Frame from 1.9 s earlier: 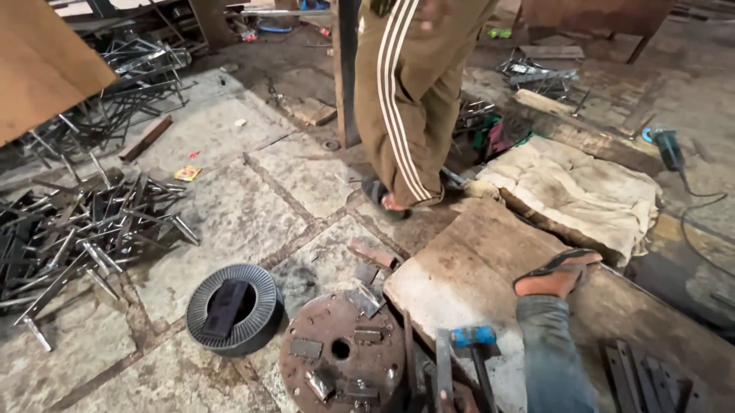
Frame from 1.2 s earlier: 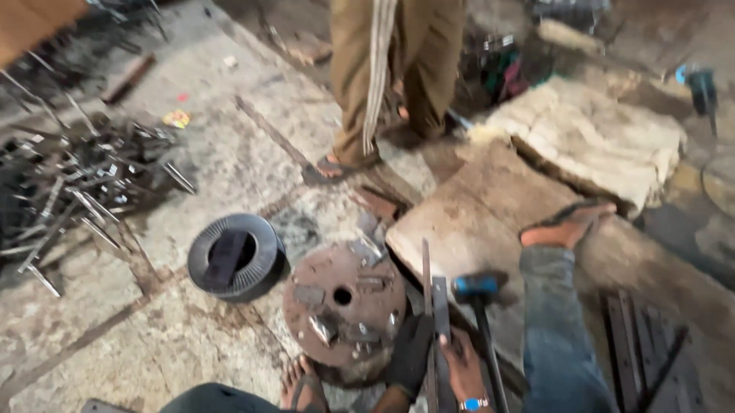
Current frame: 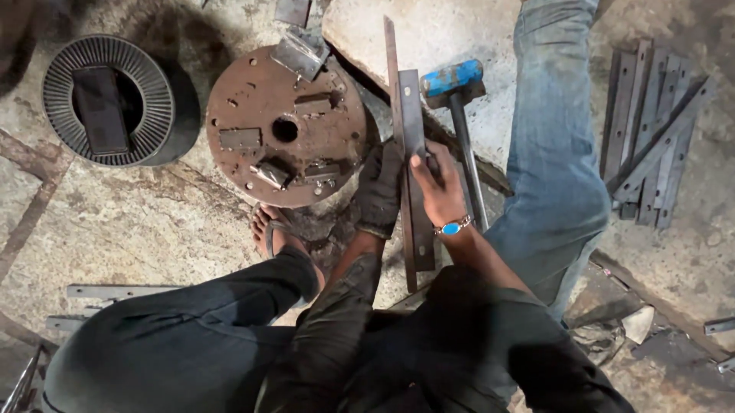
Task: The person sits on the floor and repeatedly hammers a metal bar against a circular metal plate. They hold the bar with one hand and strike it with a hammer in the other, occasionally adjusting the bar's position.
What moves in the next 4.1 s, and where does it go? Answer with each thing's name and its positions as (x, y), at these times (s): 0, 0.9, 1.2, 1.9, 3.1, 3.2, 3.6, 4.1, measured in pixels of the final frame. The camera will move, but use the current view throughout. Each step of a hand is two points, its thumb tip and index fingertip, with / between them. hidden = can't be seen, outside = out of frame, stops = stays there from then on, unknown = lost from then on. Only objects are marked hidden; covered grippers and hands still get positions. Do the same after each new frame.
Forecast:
flat metal bar with holes: (417, 169) (413, 163) (413, 162) (413, 161) (414, 163) (414, 164) (412, 162) (429, 152)
long thin rusty metal strip: (401, 155) (399, 154) (399, 156) (399, 156) (399, 156) (399, 156) (397, 155) (383, 149)
left hand: (392, 150)/(403, 147) (391, 146)/(397, 143) (392, 148)/(397, 144) (392, 146)/(398, 143) (392, 147)/(400, 147) (391, 147)/(399, 145) (391, 148)/(396, 143) (376, 138)/(385, 134)
right hand: (414, 159)/(418, 148) (410, 155)/(416, 145) (410, 156)/(414, 147) (409, 155)/(412, 146) (410, 157)/(410, 149) (409, 158)/(409, 150) (407, 159)/(410, 150) (443, 145)/(421, 139)

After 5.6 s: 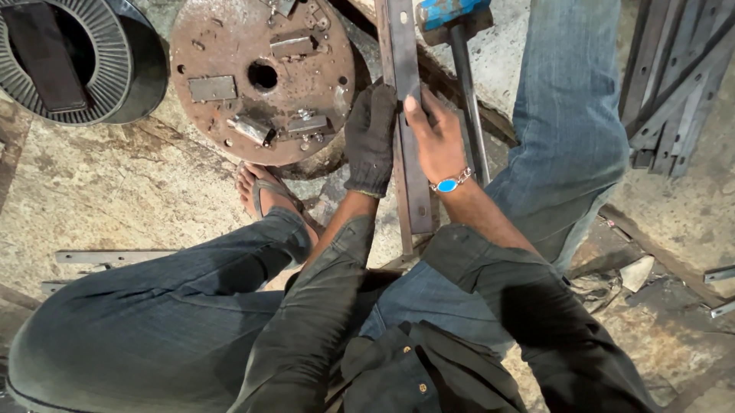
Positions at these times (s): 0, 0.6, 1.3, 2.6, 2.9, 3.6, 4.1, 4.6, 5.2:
flat metal bar with holes: (409, 108) (410, 107) (410, 108) (409, 111) (411, 110) (416, 111) (414, 121) (353, 87) (324, 69)
long thin rusty metal strip: (393, 103) (394, 103) (393, 102) (390, 105) (392, 104) (390, 108) (367, 142) (331, 181) (331, 128)
left hand: (384, 93)/(394, 94) (385, 93)/(393, 89) (385, 93)/(392, 90) (377, 90)/(389, 89) (379, 91)/(389, 88) (380, 93)/(389, 90) (380, 144)/(365, 150) (308, 122)/(297, 127) (303, 117)/(296, 114)
right hand: (408, 102)/(407, 91) (409, 101)/(413, 89) (407, 103)/(412, 89) (407, 103)/(418, 69) (409, 101)/(417, 68) (408, 102)/(414, 70) (397, 110)/(410, 73) (329, 86)/(340, 67) (377, 44)/(390, 21)

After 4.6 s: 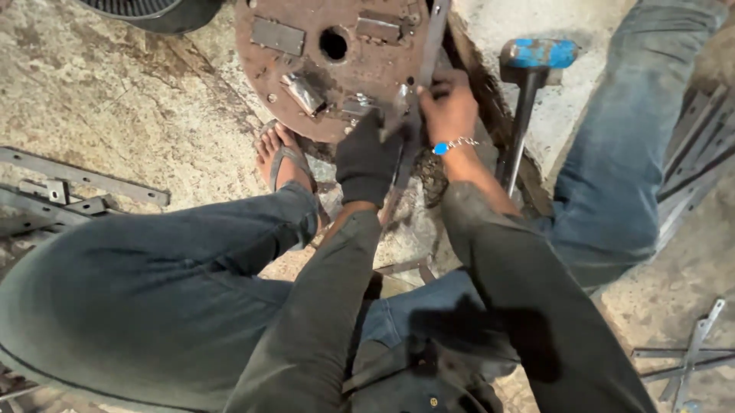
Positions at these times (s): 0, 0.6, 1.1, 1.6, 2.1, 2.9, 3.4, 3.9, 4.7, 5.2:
flat metal bar with holes: (421, 92) (400, 62) (388, 62) (383, 51) (386, 71) (386, 71) (382, 56) (376, 55) (382, 72) (377, 81)
long thin rusty metal strip: (397, 186) (418, 153) stops
blue-headed hammer: (524, 109) (524, 109) (528, 92) (538, 86) (538, 86) (538, 86) (540, 73) (529, 70) (428, 94) (437, 93)
rusty circular metal plate: (333, 46) (333, 46) (333, 46) (333, 46) (343, 51) (350, 38) (346, 31) stops
left hand: (400, 120)/(380, 118) (379, 107)/(373, 101) (383, 97)/(365, 98) (383, 84)/(361, 64) (264, 38)/(254, 63) (267, 6)/(255, 31) (371, 91)/(335, 73) (349, 94)/(335, 85) (379, 108)/(361, 96) (362, 117)/(348, 114)
right hand: (422, 88)/(441, 75) (483, 68)/(507, 52) (510, 115)/(538, 108) (416, 86)/(439, 76) (435, 27)/(439, 33) (439, 59)/(444, 56) outside outside (428, 121)/(447, 125) (439, 124)/(455, 126)

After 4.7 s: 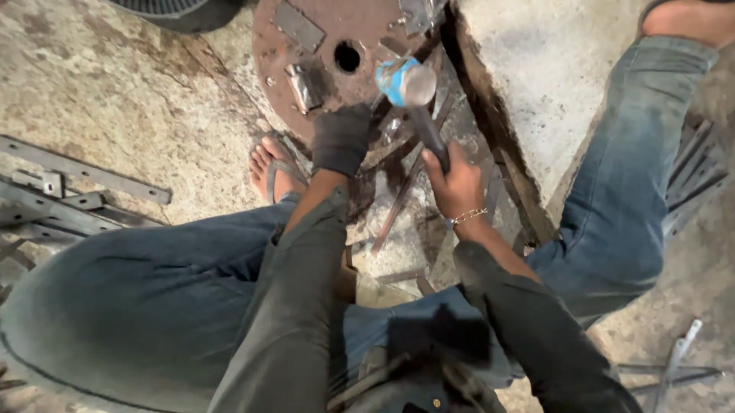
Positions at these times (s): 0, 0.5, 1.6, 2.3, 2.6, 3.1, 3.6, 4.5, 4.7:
flat metal bar with holes: (380, 99) (375, 107) (373, 113) (381, 108) (375, 107) (370, 103) (363, 90) (371, 87) (373, 97)
blue-headed hammer: (426, 126) (434, 126) (428, 128) (422, 124) (433, 127) (430, 115) (419, 110) stops
left hand: (376, 134)/(360, 121) (360, 142)/(346, 137) (365, 141)/(355, 137) (385, 133)/(367, 136) (360, 147)/(353, 147) (348, 156)/(334, 155) (359, 131)/(348, 133) (379, 125)/(364, 125) (369, 138)/(365, 139)
right hand: (425, 153)/(442, 157) (436, 157)/(450, 159) (430, 156)/(445, 156) (427, 153)/(439, 168) (429, 151)/(448, 157) (434, 141)/(449, 147) (430, 145)/(443, 149) (433, 147)/(449, 151) (427, 144)/(440, 156)

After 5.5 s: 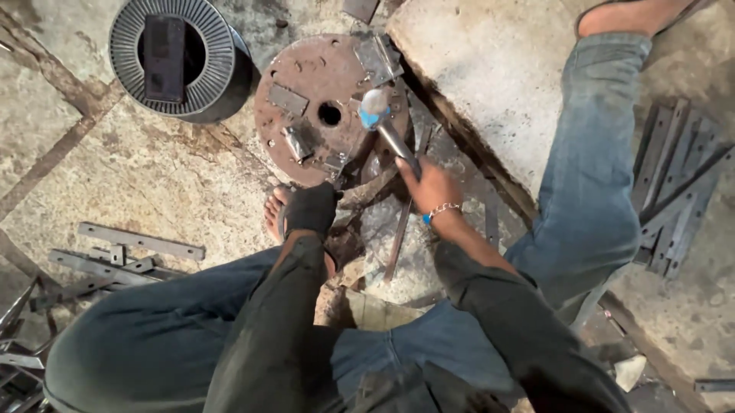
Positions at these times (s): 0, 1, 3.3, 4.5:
flat metal bar with holes: (350, 157) (356, 136) (476, 160) (449, 179)
long thin rusty metal strip: (407, 206) (407, 206) (415, 158) (421, 183)
blue-headed hammer: (392, 138) (387, 146) (498, 151) (498, 151)
left hand: (338, 193)/(329, 194) (351, 157)/(344, 161) (394, 227)/(383, 223) (427, 167)/(425, 149)
right hand: (399, 161)/(419, 170) (395, 170)/(415, 171) (469, 172)/(472, 168) (454, 176)/(461, 169)

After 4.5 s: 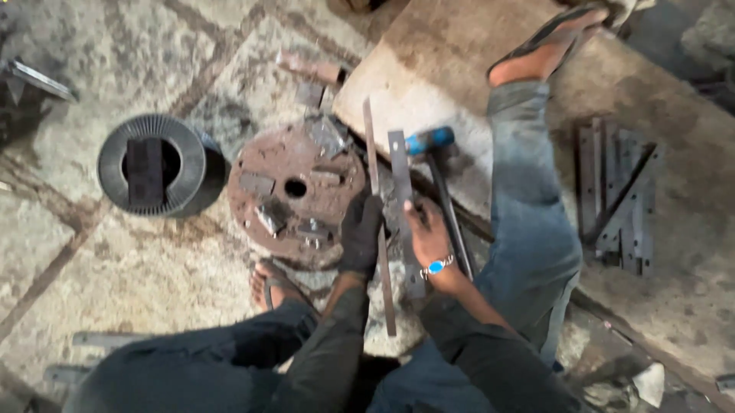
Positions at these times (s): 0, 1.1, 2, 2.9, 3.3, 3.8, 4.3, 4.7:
flat metal bar with holes: (407, 211) (397, 213) (398, 212) (396, 212) (397, 213) (408, 196) (393, 211) (386, 207)
right hand: (408, 207)/(417, 202) (397, 210)/(402, 220) (400, 210)/(409, 214) (397, 211)/(403, 222) (397, 212)/(404, 215) (409, 204)/(407, 194) (390, 211)/(398, 190) (385, 215)/(392, 190)

